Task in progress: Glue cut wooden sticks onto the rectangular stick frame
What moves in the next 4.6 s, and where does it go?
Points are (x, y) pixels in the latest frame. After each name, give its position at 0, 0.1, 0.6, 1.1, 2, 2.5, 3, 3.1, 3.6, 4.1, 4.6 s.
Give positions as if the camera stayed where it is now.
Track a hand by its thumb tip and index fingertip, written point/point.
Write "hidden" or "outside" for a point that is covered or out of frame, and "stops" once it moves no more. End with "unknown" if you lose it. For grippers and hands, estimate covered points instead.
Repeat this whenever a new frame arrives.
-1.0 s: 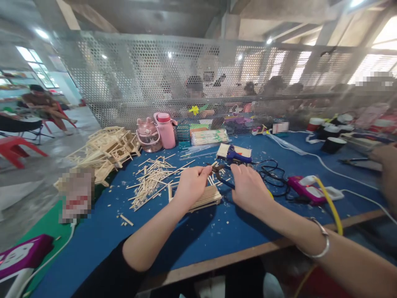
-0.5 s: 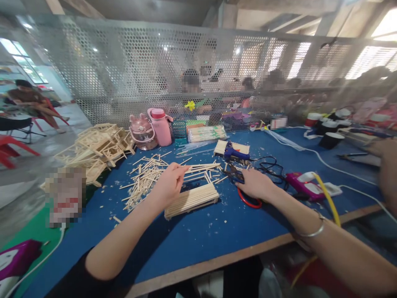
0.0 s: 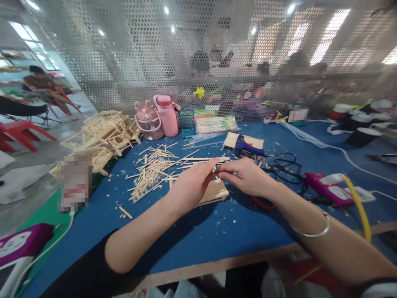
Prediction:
thin wooden stick: (215, 170) (212, 169) (197, 184) (195, 185) (199, 185) (199, 184) (200, 183) (200, 183) (200, 184) (213, 180) hidden
left hand: (214, 176)/(220, 162) (211, 175)/(217, 162) (169, 182)/(169, 179) (174, 182)/(174, 179) (180, 186)/(176, 176) (180, 184)/(176, 175) (180, 184)/(176, 174) (179, 184)/(176, 175) (178, 186)/(175, 176) (206, 191)/(207, 178) (215, 196)/(216, 185)
right hand: (219, 175)/(215, 179) (217, 177)/(212, 180) (222, 172)/(220, 176) (220, 177)/(217, 180) (224, 178)/(219, 181) (226, 178)/(218, 177) (225, 178)/(224, 181) (225, 178)/(224, 181) (223, 181)/(225, 183) (224, 180)/(225, 183) (246, 147)/(245, 142)

